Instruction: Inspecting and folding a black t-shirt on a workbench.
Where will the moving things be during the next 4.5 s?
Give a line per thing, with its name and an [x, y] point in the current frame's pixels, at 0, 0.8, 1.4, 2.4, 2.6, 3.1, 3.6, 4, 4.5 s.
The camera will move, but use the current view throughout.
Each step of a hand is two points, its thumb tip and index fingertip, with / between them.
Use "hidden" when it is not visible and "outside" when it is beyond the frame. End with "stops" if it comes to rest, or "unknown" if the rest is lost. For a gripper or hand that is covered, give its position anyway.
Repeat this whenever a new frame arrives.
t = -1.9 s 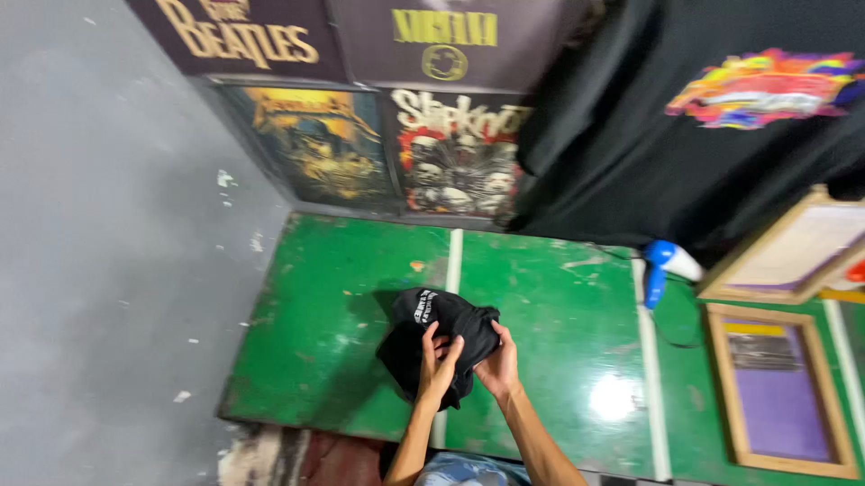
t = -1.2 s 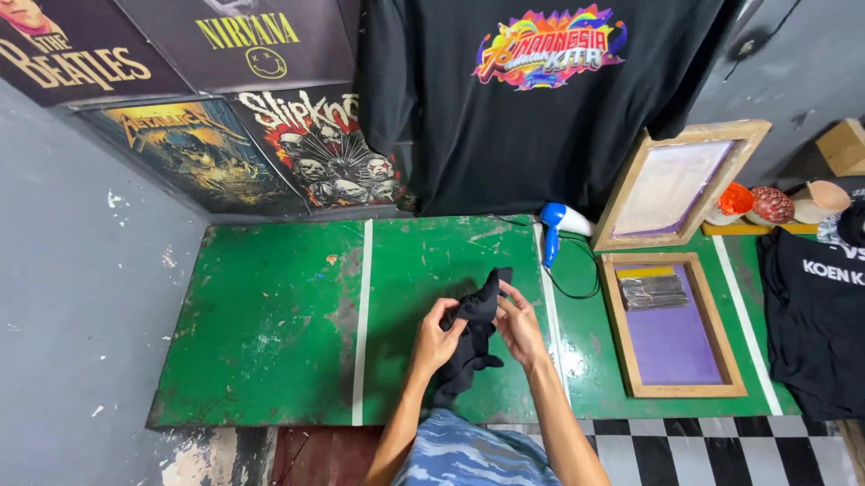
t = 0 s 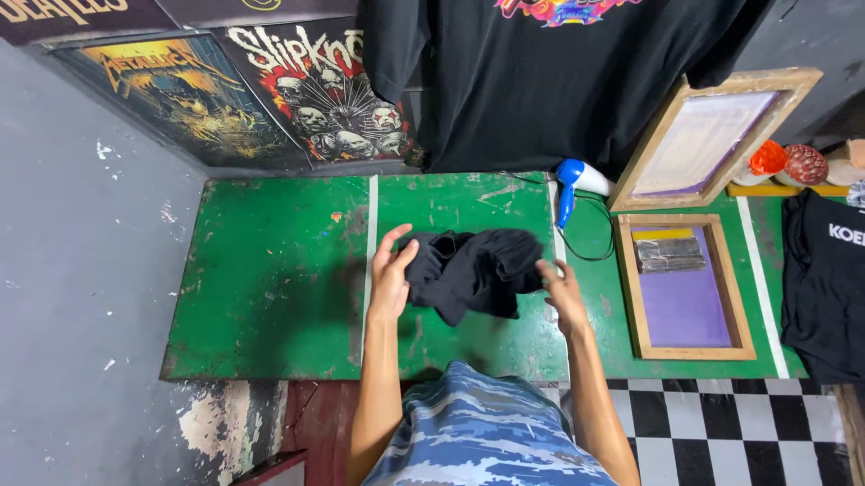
black t-shirt with white print: [473, 271] [471, 304] [467, 300] [484, 276] [500, 282] [483, 290] [478, 260] [486, 282] [480, 274]
left hand: [418, 244]/[410, 226] [450, 298]/[460, 263] [438, 245]/[442, 240] [476, 230]/[478, 227] [482, 284]/[489, 242] [462, 249]/[467, 241] [462, 261]/[467, 251] [492, 264]/[478, 267] [446, 264]/[452, 268]
right hand: [536, 261]/[556, 262] [481, 264]/[481, 262] [480, 253]/[486, 266] [500, 251]/[493, 253] [536, 268]/[530, 273] [504, 290]/[497, 282] [517, 278]/[496, 273] [507, 280]/[499, 278] [511, 292]/[507, 298]

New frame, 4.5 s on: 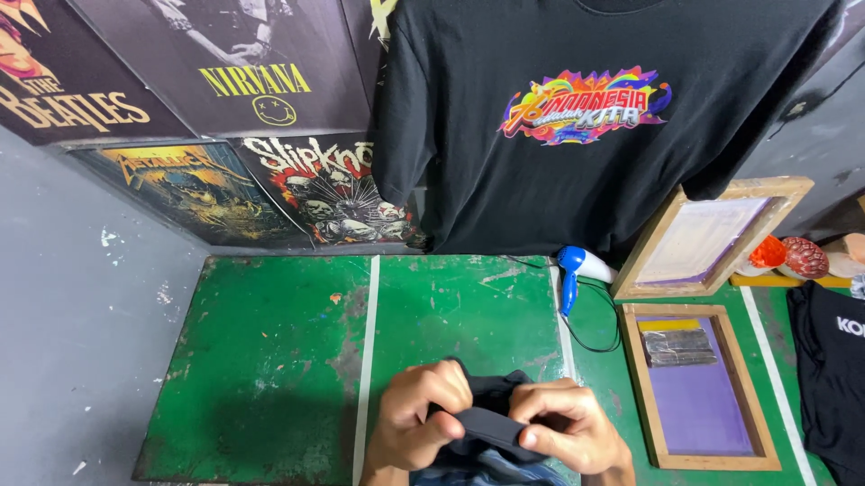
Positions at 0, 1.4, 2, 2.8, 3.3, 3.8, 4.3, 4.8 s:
black t-shirt with white print: [489, 418] [483, 389] [480, 365] [474, 381] [473, 386] [480, 389] [479, 392] [471, 393]
left hand: [455, 423]/[461, 415] [493, 315]/[500, 314] [486, 251]/[488, 265] [482, 280]/[477, 302] [474, 308]/[469, 325] [485, 328]/[474, 328] [488, 344]/[478, 330] [484, 346]/[480, 323]
right hand: [522, 437]/[517, 435] [509, 316]/[511, 317] [495, 244]/[499, 256] [486, 285]/[489, 301] [477, 312]/[482, 327] [480, 316]/[482, 331] [475, 329]/[476, 343] [480, 332]/[484, 346]

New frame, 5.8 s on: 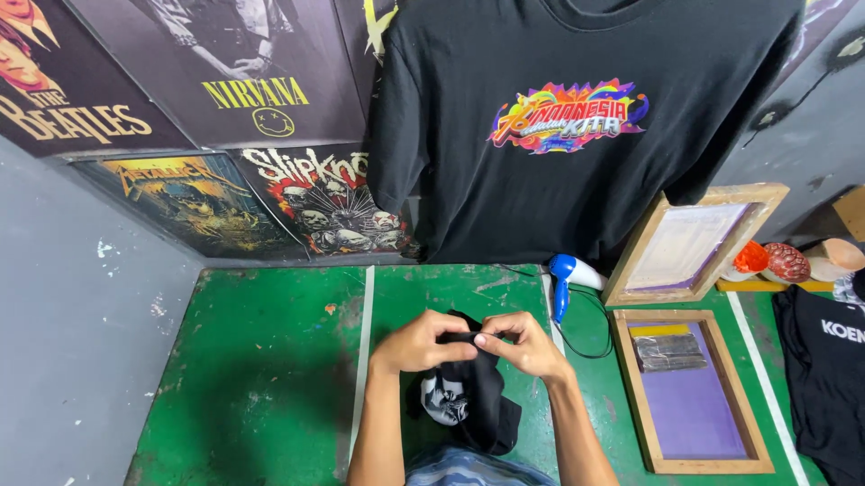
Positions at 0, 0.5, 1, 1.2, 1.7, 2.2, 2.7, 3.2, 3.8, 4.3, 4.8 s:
black t-shirt with white print: [466, 392] [465, 391] [473, 369] [483, 360] [477, 339] [476, 348] [464, 340] [479, 332] [482, 336] [476, 332] [472, 332]
left hand: [473, 351]/[463, 351] [467, 336]/[453, 338] [465, 284]/[459, 264] [480, 303]/[469, 291] [435, 297]/[448, 291] [441, 302]/[456, 309] [434, 281]/[474, 292] [443, 299]/[450, 279] [468, 319]/[466, 306] [453, 320]/[442, 305] [446, 311]/[434, 294]
right hand: [477, 340]/[485, 354] [470, 348]/[470, 353] [481, 305]/[473, 300] [499, 294]/[488, 281] [520, 284]/[518, 269] [515, 288]/[531, 280] [494, 324]/[446, 355] [466, 313]/[468, 321] [471, 313]/[477, 309] [472, 304]/[483, 308] [491, 308]/[488, 319]

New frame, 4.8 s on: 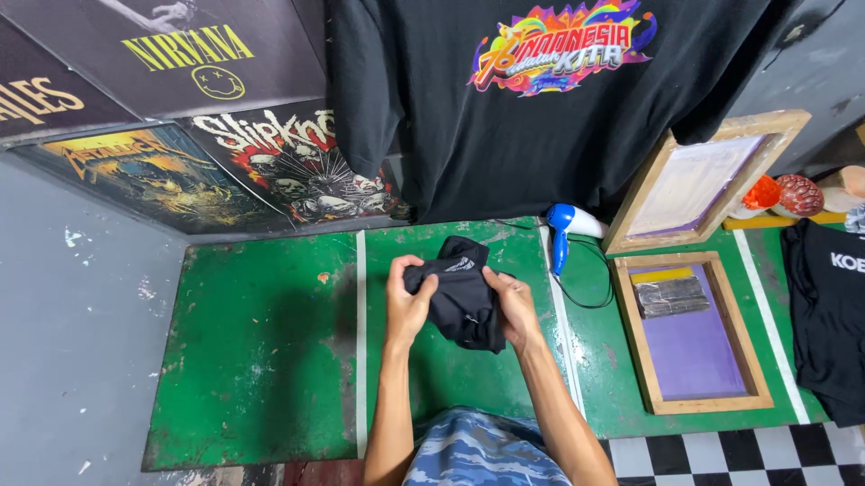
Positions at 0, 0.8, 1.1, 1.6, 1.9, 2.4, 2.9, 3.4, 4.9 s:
black t-shirt with white print: [464, 296] [464, 295] [467, 320] [461, 327] [466, 320] [462, 320] [464, 323] [462, 320] [472, 324]
left hand: [434, 277]/[421, 261] [409, 283]/[419, 263] [413, 291]/[430, 291] [451, 287]/[453, 301] [437, 284]/[437, 285] [442, 288]/[435, 278] [464, 305]/[437, 276] [436, 316]/[404, 286] [459, 303]/[457, 290]
right hand: [482, 269]/[480, 279] [503, 292]/[502, 269] [486, 328]/[479, 316] [443, 285]/[456, 284] [468, 278]/[484, 271] [464, 283]/[471, 286] [460, 298]/[464, 296] [473, 292]/[471, 292] [477, 298]/[473, 291]

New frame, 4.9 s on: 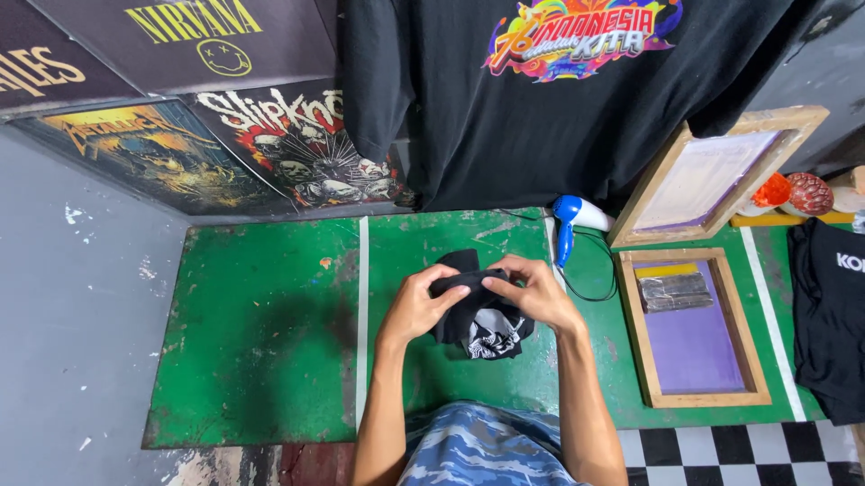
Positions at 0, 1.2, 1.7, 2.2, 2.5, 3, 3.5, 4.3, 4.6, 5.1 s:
black t-shirt with white print: [478, 311] [492, 312] [490, 325] [469, 324] [452, 337] [463, 343] [478, 345] [467, 313] [460, 286] [469, 323]
left hand: [466, 290]/[464, 276] [489, 332]/[493, 342] [484, 333]/[491, 314] [449, 310]/[455, 315] [451, 300]/[447, 297] [470, 334]/[472, 306] [470, 295]/[467, 296] [460, 306]/[481, 293] [494, 321]/[486, 318] [433, 277]/[435, 272]
right hand: [484, 285]/[481, 278] [515, 303]/[521, 291] [508, 332]/[496, 309] [472, 323]/[472, 326] [457, 338]/[459, 342] [472, 311]/[468, 316] [483, 299]/[478, 303] [468, 298]/[463, 297] [542, 241]/[544, 241] [506, 275]/[506, 276]

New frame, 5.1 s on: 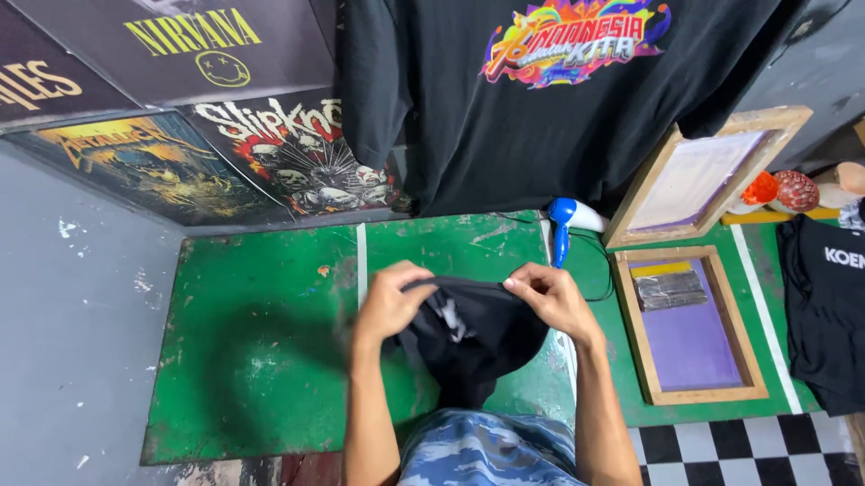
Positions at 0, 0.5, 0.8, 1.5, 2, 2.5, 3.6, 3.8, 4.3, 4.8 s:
black t-shirt with white print: [470, 332] [469, 343] [456, 346] [461, 346] [460, 348] [456, 353] [459, 351] [460, 349] [465, 348] [466, 355]
left hand: [434, 287]/[436, 282] [441, 289]/[436, 295] [466, 301]/[463, 302] [450, 299]/[453, 299] [462, 297]/[461, 290] [459, 277]/[447, 282] [459, 297]/[447, 307] [453, 302]/[448, 300] [455, 310]/[452, 310] [480, 326]/[472, 310]
right hand: [507, 283]/[506, 284] [484, 298]/[486, 310] [470, 294]/[466, 279] [467, 302]/[468, 303] [464, 299]/[460, 304] [457, 315]/[455, 317] [470, 308]/[473, 319] [483, 305]/[485, 314] [488, 308]/[492, 317] [474, 310]/[477, 317]

